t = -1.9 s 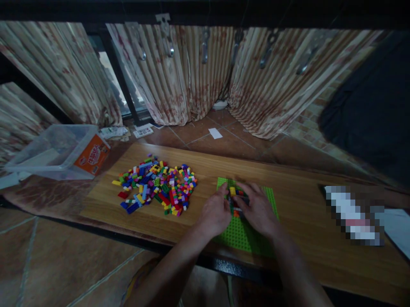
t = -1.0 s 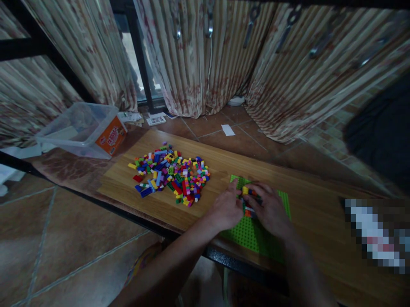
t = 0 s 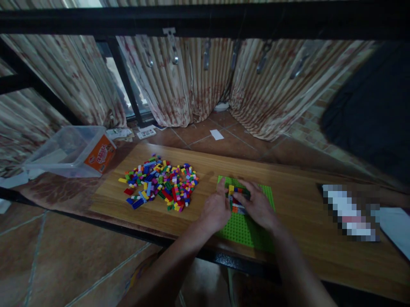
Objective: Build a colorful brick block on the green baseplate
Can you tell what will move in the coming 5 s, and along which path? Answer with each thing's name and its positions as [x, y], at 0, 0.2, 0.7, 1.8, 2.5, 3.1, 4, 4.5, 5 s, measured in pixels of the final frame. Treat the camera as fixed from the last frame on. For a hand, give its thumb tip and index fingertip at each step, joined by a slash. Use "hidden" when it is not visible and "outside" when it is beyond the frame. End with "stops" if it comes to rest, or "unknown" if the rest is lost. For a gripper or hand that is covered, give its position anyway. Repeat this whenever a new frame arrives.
small green brick: hidden hidden hidden hidden hidden hidden [215, 185] [251, 178] [243, 183]
left hand: [227, 199]/[224, 178] [227, 200]/[231, 187] [226, 204]/[232, 188] [228, 208]/[233, 196] [198, 185]/[203, 180] [161, 191]/[171, 183] [220, 190]/[221, 183] [223, 189]/[223, 181] [225, 196]/[225, 183]
right hand: [235, 193]/[236, 181] [251, 186]/[247, 180] [242, 187]/[236, 185] [236, 191]/[234, 188] [236, 191]/[236, 188] [238, 189]/[236, 187] [222, 189]/[216, 182] [258, 181]/[252, 175] [248, 188]/[240, 182]

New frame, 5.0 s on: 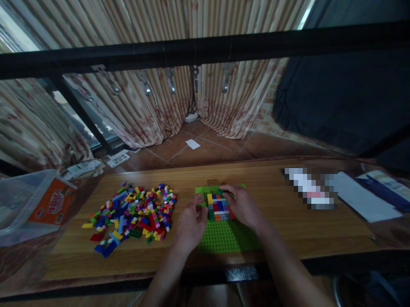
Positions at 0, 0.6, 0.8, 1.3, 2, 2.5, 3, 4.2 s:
left hand: [205, 209]/[203, 195] [205, 210]/[205, 196] [205, 210]/[206, 196] [214, 211]/[214, 198] [213, 212]/[213, 198] [212, 214]/[211, 197] [206, 210]/[205, 196] [121, 219]/[121, 215]
right hand: [225, 193]/[217, 189] [220, 196]/[211, 192] [221, 196]/[211, 191] [220, 196]/[210, 188] [223, 192]/[219, 181] [229, 187]/[224, 185] [220, 195]/[220, 196] [221, 196]/[223, 196]

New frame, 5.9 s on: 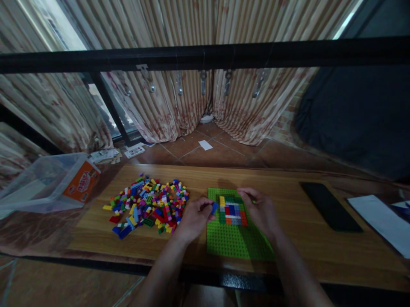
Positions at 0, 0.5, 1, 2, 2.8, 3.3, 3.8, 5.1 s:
blue rectangular brick: [214, 208] [222, 211] [223, 211] [224, 212] hidden hidden [224, 214] [224, 214]
left hand: [212, 207]/[216, 206] [219, 211]/[223, 209] [219, 212]/[223, 211] [220, 212]/[225, 213] [225, 208]/[223, 209] [227, 210]/[223, 211] [196, 191]/[201, 199] [85, 199]/[87, 201]
right hand: [240, 192]/[236, 192] [234, 197]/[229, 197] [226, 211]/[221, 211] [228, 208]/[222, 210] [240, 195]/[239, 194] [233, 201]/[231, 200] [221, 198]/[222, 196] [147, 230]/[144, 221]

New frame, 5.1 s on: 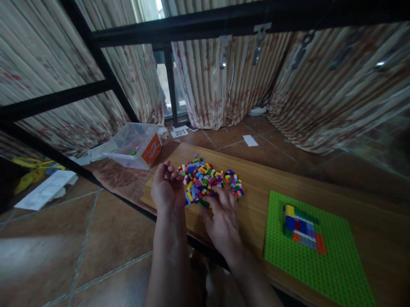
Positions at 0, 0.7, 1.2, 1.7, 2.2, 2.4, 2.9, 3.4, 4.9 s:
wide dark green brick: [204, 203] [232, 189] [324, 197] [252, 206] [238, 201] [238, 202] stops
small lilac brick: hidden hidden hidden hidden hidden hidden hidden [233, 193] [309, 211]
long light blue brick: hidden hidden hidden hidden [192, 192] [192, 192] [193, 193] [226, 197] [253, 195]
left hand: [165, 162]/[167, 165] [164, 163]/[166, 162] [189, 161]/[192, 163] [187, 162]/[188, 164] [162, 163]/[163, 164] [159, 165]/[159, 164] [155, 165]/[155, 164] [238, 184]/[236, 194] [264, 196]/[262, 195]
right hand: [204, 207]/[202, 198] [238, 193]/[232, 185] [340, 198]/[323, 193] [254, 208]/[248, 203] [239, 205]/[238, 202] [230, 201]/[228, 197] [198, 193]/[194, 190] [234, 199]/[230, 193] [313, 216]/[305, 199]

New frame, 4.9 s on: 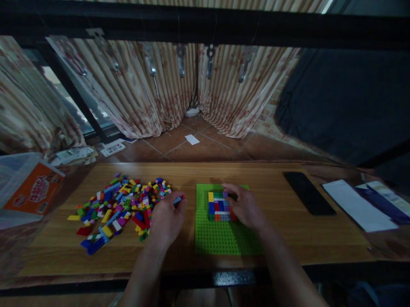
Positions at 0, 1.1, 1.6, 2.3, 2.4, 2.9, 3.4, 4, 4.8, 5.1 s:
long light blue brick: [177, 200] [167, 198] hidden hidden hidden [138, 217] stops
left hand: [185, 199]/[187, 197] [174, 198]/[177, 194] [138, 198]/[140, 195] [131, 206]/[134, 200] [129, 205]/[133, 200] [75, 214]/[83, 205] [92, 217]/[96, 205] [108, 206]/[106, 204] [126, 209]/[129, 209] [116, 207]/[119, 208]
right hand: [227, 197]/[220, 185] [225, 192]/[223, 196] [228, 190]/[224, 193] [226, 191]/[226, 192] [226, 191]/[226, 192] [229, 190]/[231, 190] unknown

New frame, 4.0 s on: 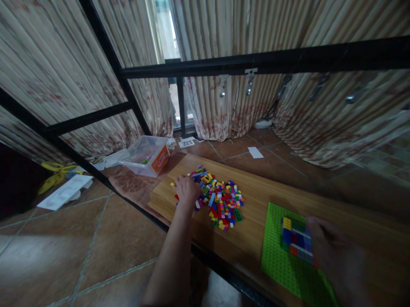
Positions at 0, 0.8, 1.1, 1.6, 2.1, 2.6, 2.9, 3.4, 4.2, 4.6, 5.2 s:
long dark blue brick: hidden hidden hidden [186, 209] [195, 205] [203, 200] [207, 194] [203, 214] stops
red brick: [179, 195] [179, 195] [179, 195] [179, 195] [179, 195] [179, 195] [179, 195] [178, 196] [276, 217] [303, 233] [350, 241]
left hand: [195, 184]/[192, 182] [208, 192]/[209, 193] [202, 187]/[202, 189] [185, 214]/[186, 208] [191, 211]/[192, 207] [203, 205]/[204, 201] [209, 198]/[205, 194] [178, 201]/[178, 196] [285, 219]/[280, 224] [314, 229]/[303, 236] [306, 221]/[305, 230]
right hand: [310, 220]/[305, 221] [309, 219]/[302, 220] [307, 220]/[301, 220] [290, 221]/[286, 222] [289, 223]/[286, 223] [283, 225]/[281, 223] [281, 226]/[279, 224] [282, 222]/[279, 220] [362, 226]/[348, 225] [318, 238]/[308, 223] [348, 245]/[340, 236]

